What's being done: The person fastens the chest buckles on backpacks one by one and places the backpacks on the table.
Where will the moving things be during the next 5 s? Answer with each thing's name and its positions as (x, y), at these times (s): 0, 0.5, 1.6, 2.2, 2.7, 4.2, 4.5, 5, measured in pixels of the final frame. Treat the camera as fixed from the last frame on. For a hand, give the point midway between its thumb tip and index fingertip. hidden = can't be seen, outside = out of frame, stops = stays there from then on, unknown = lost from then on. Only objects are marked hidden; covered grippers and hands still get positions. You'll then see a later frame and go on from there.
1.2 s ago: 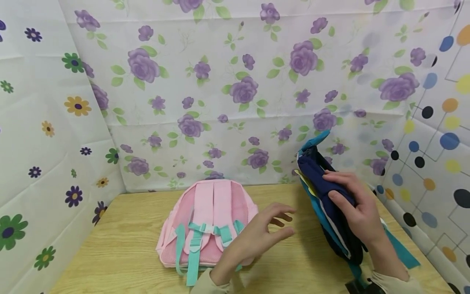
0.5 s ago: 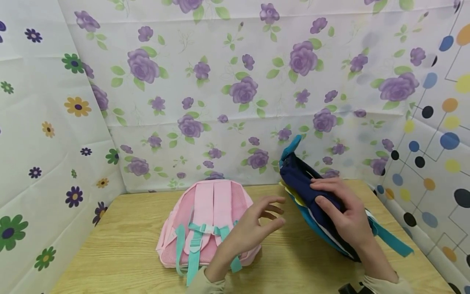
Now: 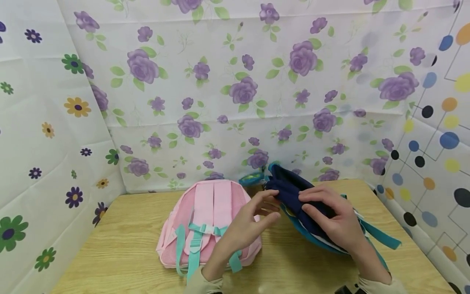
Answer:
navy blue backpack with teal straps: (312, 208) (316, 211) (320, 223) (321, 225) stops
left hand: (275, 201) (271, 203) (272, 233) (273, 231) (284, 221) (337, 213) (338, 215) (332, 221)
right hand: (298, 202) (285, 219) (321, 205) (328, 202) (333, 201) (348, 212) (347, 214) (343, 217)

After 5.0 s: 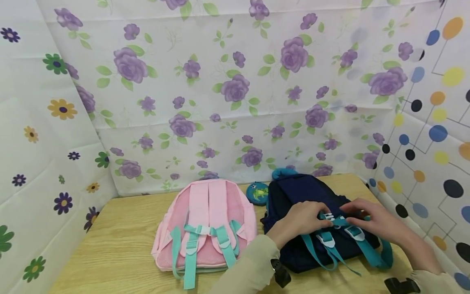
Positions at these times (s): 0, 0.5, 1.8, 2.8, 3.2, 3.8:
left hand: (327, 217) (313, 221) (311, 223) stops
right hand: (337, 212) (331, 217) (320, 223) (315, 220) (311, 221) (310, 220)

